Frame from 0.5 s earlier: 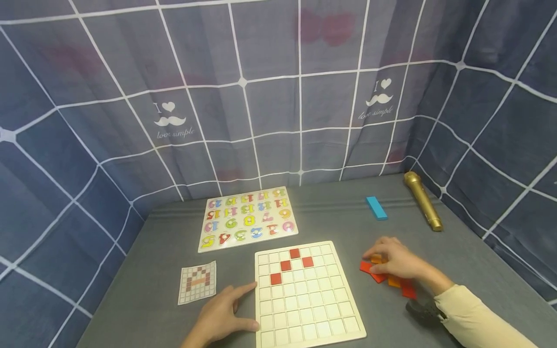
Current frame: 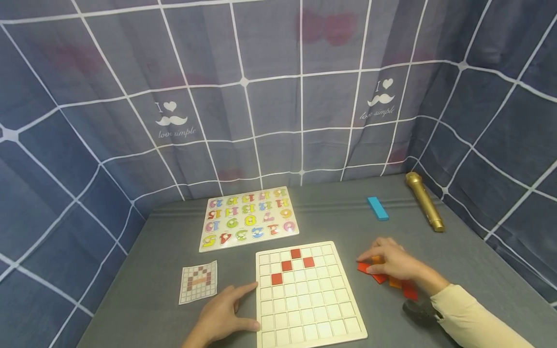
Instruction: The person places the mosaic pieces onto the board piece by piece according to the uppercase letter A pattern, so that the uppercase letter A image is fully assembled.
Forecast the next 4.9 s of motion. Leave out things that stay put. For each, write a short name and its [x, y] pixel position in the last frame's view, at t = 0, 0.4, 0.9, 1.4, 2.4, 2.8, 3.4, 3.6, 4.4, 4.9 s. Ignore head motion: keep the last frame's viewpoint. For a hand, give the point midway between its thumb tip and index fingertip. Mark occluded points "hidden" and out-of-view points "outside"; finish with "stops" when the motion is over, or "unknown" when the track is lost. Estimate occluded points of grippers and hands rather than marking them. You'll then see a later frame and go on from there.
red square mosaic tile: [363, 267] [364, 262] [365, 262] [362, 259] [350, 257] [336, 260] [305, 274] [290, 280] [279, 290] [278, 291]
right hand: [362, 270] [365, 267] [367, 268] [365, 266] [352, 263] [338, 266] [307, 280] [293, 287] [282, 295] [280, 297]

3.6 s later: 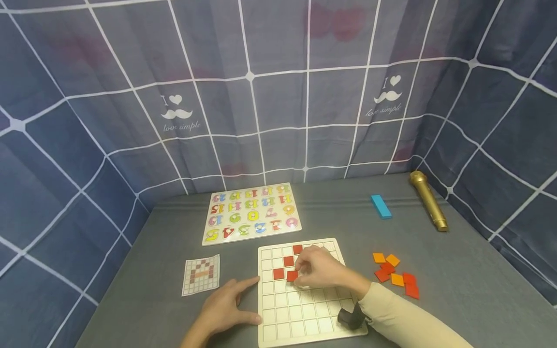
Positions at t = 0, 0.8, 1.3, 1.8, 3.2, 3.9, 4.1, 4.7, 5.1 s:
red square mosaic tile: [292, 276] [281, 285] stops
right hand: [295, 282] [283, 291] [282, 292] [282, 292] [318, 276] [381, 282] [382, 282] [388, 284] [387, 284]

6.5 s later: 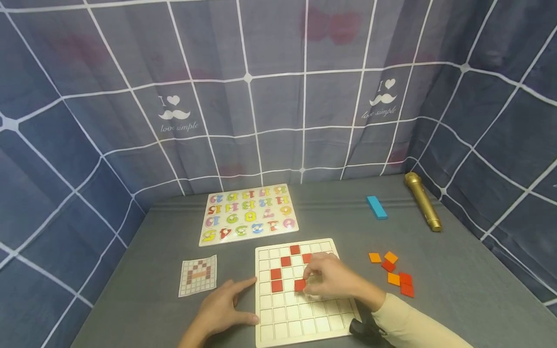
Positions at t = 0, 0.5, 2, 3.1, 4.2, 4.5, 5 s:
red square mosaic tile: [299, 285] [285, 296] [278, 301] stops
right hand: [304, 291] [289, 300] [282, 307] [280, 309] stops

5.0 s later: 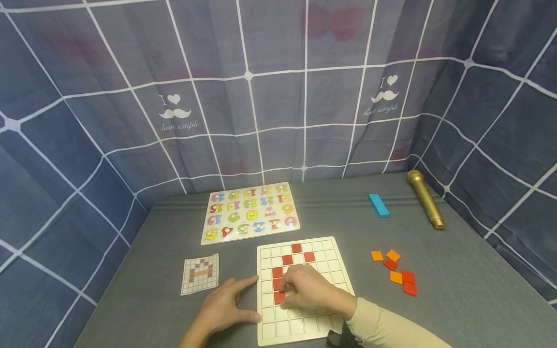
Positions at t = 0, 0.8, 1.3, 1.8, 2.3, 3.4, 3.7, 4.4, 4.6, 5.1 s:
red square mosaic tile: [391, 264] [391, 264] [389, 264] [388, 264] [388, 263] [390, 263] [390, 261] [341, 259] [333, 260] [325, 265]
right hand: [279, 304] [304, 285] [376, 263] [392, 264] [390, 269] [393, 272] [392, 268] [340, 264] [332, 267] [324, 271]

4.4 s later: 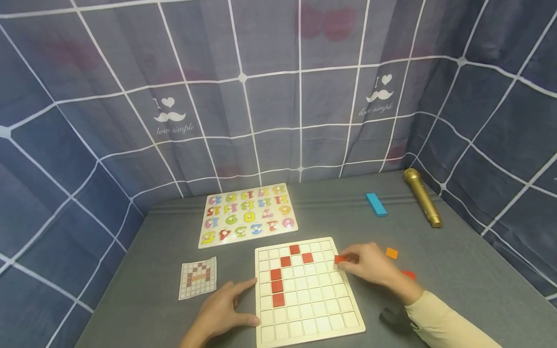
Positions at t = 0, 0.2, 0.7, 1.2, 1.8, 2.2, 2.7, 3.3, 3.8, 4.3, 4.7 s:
red square mosaic tile: [339, 259] [331, 261] [323, 266] stops
right hand: [339, 264] [331, 268] [322, 272] [320, 271] [321, 270] [321, 270] [323, 270] [398, 271] [407, 274] [413, 281] [417, 280]

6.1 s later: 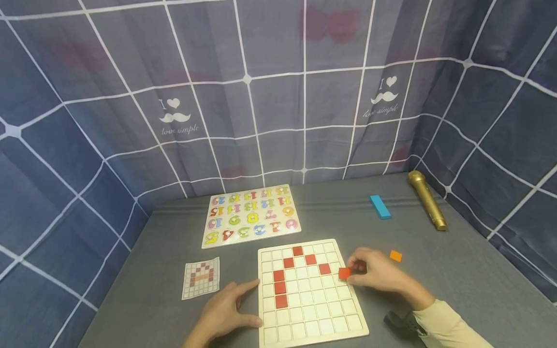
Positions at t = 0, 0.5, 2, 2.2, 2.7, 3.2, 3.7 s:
red square mosaic tile: [345, 274] [331, 278] [328, 281] stops
right hand: [349, 278] [336, 284] [330, 285] stops

